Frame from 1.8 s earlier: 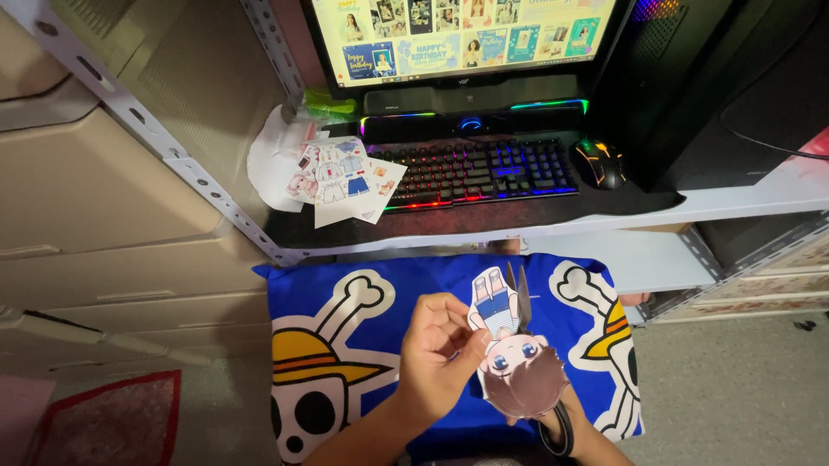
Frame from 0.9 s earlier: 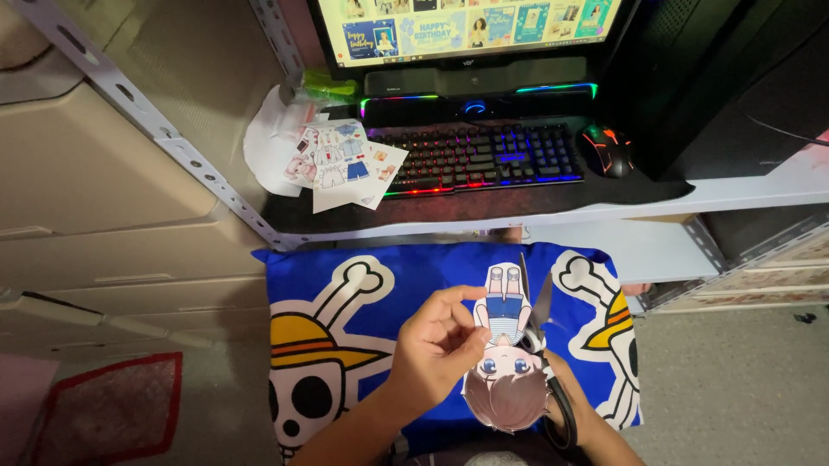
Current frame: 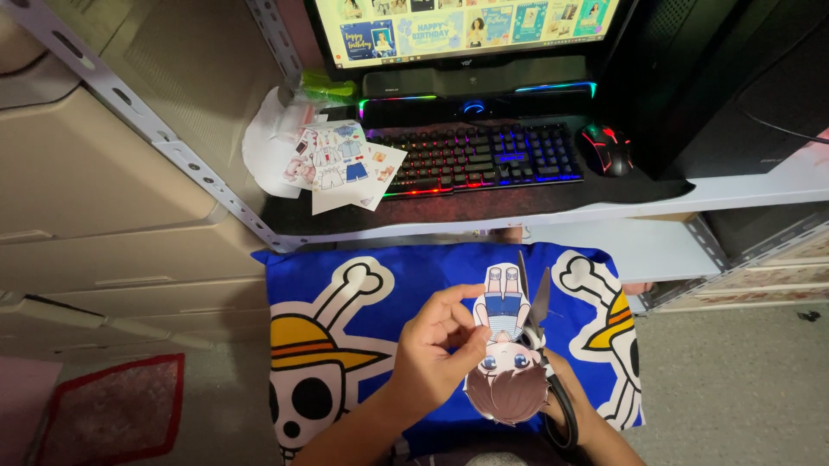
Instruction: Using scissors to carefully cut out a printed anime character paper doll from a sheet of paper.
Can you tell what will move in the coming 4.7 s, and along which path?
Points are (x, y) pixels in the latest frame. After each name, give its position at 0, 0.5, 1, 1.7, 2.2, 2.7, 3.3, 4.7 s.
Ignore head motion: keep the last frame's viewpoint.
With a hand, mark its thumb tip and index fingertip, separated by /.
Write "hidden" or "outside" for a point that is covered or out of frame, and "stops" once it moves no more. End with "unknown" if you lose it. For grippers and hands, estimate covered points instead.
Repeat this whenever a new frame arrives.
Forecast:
anime boy paper doll: (504, 344) (504, 344) (503, 344) (504, 342) (503, 338) (500, 326) (497, 324) (479, 307)
left hand: (489, 333)/(485, 293) (487, 332)/(483, 289) (486, 331)/(481, 286) (488, 331)/(484, 286) (488, 330)/(485, 288) (493, 338)/(481, 279) (486, 332)/(479, 285) (464, 311)/(463, 286)
right hand: (529, 393)/(505, 345) (527, 392)/(503, 347) (524, 392)/(501, 349) (525, 387)/(503, 343) (520, 381)/(500, 345) (522, 378)/(502, 351) (519, 381)/(510, 378) (517, 380)/(505, 369)

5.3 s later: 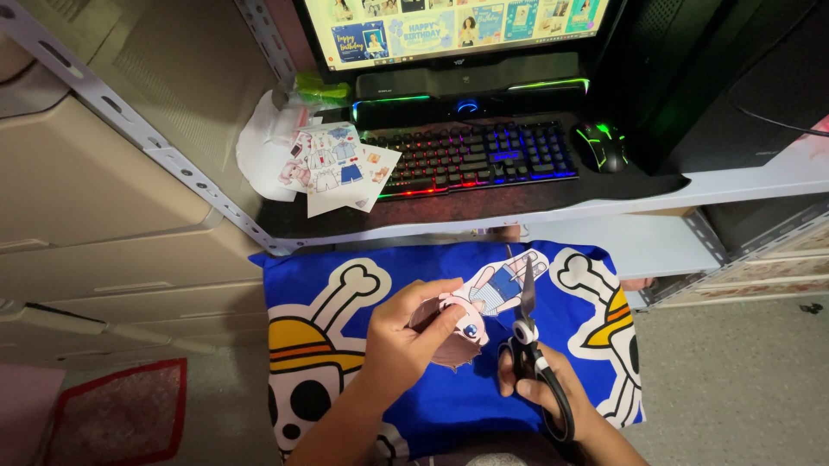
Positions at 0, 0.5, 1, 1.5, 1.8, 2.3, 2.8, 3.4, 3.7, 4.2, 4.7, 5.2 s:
anime boy paper doll: (475, 306) (473, 298) (483, 299) (461, 287) (461, 293) (460, 292) (464, 285) (465, 282) (468, 281) (473, 274) (480, 273) (486, 273)
left hand: (461, 312)/(460, 285) (455, 300)/(457, 277) (403, 312)/(452, 252) (490, 305)/(488, 301) (490, 304)/(490, 299) (488, 303)/(487, 287) (486, 300)/(476, 276) (486, 300)/(478, 281) (488, 297)/(479, 300) (490, 295)/(482, 282) (495, 293)/(484, 253) (499, 296)/(497, 252)

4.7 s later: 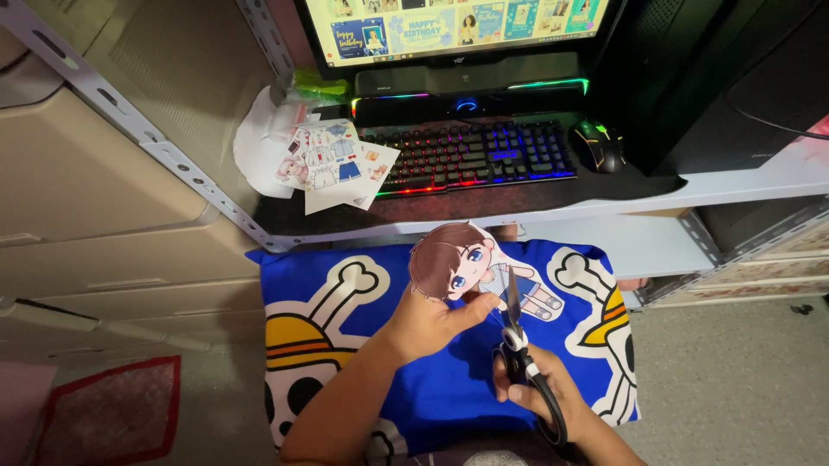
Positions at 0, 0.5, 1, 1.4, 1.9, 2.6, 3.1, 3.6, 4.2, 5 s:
anime boy paper doll: (481, 271) (486, 271) (489, 270) (485, 271) (472, 285) (479, 307) (482, 321) (487, 337) (486, 345) (494, 344)
black and white scissors: (514, 343) (515, 345) (516, 345) (520, 343) (516, 338) (522, 328) (515, 332) (509, 332) (512, 343) (504, 329)
left hand: (495, 291)/(484, 251) (499, 294)/(498, 250) (499, 296)/(510, 237) (499, 296)/(487, 251) (457, 268)/(451, 223) (481, 297)/(449, 309) (490, 302)/(449, 313) (489, 313)/(477, 326) (492, 318)/(488, 327) (487, 310)/(490, 318)
right hand: (505, 387)/(498, 377) (506, 389)/(500, 379) (506, 389)/(503, 384) (507, 388)/(503, 381) (514, 386)/(514, 378) (515, 371)/(512, 365) (520, 382)/(502, 380) (517, 382)/(482, 359) (523, 407)/(491, 368) (505, 394)/(487, 348)

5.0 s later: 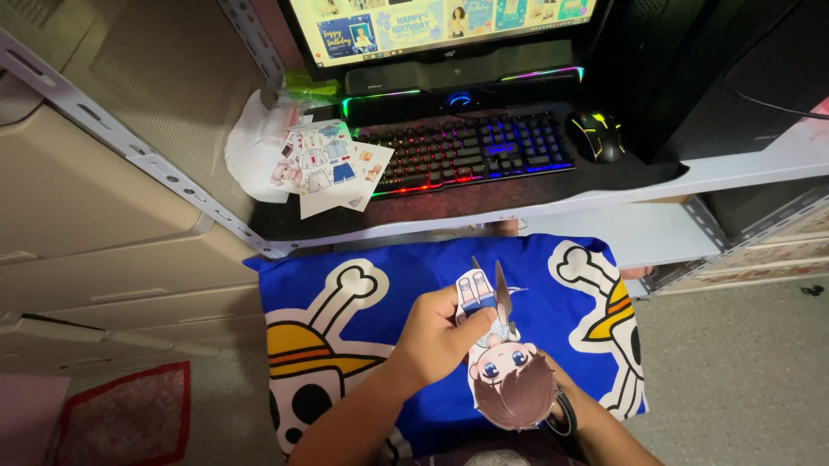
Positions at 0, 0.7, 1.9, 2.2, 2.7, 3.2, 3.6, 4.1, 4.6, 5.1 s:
anime boy paper doll: (499, 348) (498, 346) (500, 346) (502, 346) (504, 345) (500, 347) (496, 347) (463, 332) stops
black and white scissors: (509, 329) (505, 324) (503, 324) (504, 324) (505, 322) (505, 322) (505, 323) (511, 341) (520, 343) (520, 344)
left hand: (491, 313)/(494, 322) (493, 313)/(492, 322) (493, 314)/(491, 324) (494, 314)/(494, 322) (495, 313)/(488, 328) (493, 314)/(488, 327) (493, 314)/(495, 323) (471, 312)/(469, 286) (471, 321)/(481, 283) (472, 319)/(482, 286)
right hand: (513, 396)/(493, 349) (495, 388)/(477, 346) (495, 387)/(475, 352) (495, 386)/(475, 354) (494, 385)/(473, 356) (496, 379)/(474, 355) (500, 378)/(476, 357) (506, 394)/(504, 392) (520, 392)/(513, 384) (524, 393)/(509, 383)

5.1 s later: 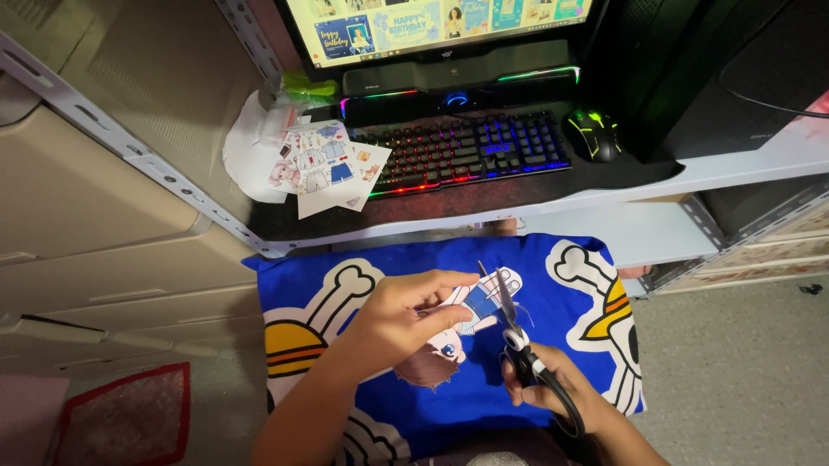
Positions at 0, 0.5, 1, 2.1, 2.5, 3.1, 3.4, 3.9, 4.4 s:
anime boy paper doll: (453, 329) (453, 329) (453, 328) (451, 330) (457, 331) (457, 333) (471, 342) (490, 355) (496, 358)
left hand: (468, 317)/(479, 284) (469, 314)/(479, 282) (470, 315)/(481, 283) (470, 317)/(482, 288) (469, 315)/(479, 287) (470, 317)/(480, 291) (481, 312)/(470, 306) (487, 304)/(477, 307) (484, 307)/(473, 317)
right hand: (521, 390)/(506, 380) (521, 391)/(506, 378) (518, 388)/(510, 383) (516, 391)/(510, 384) (518, 387)/(508, 380) (519, 389)/(505, 382) (519, 388)/(504, 377) (516, 384)/(486, 354) (510, 377)/(491, 359)

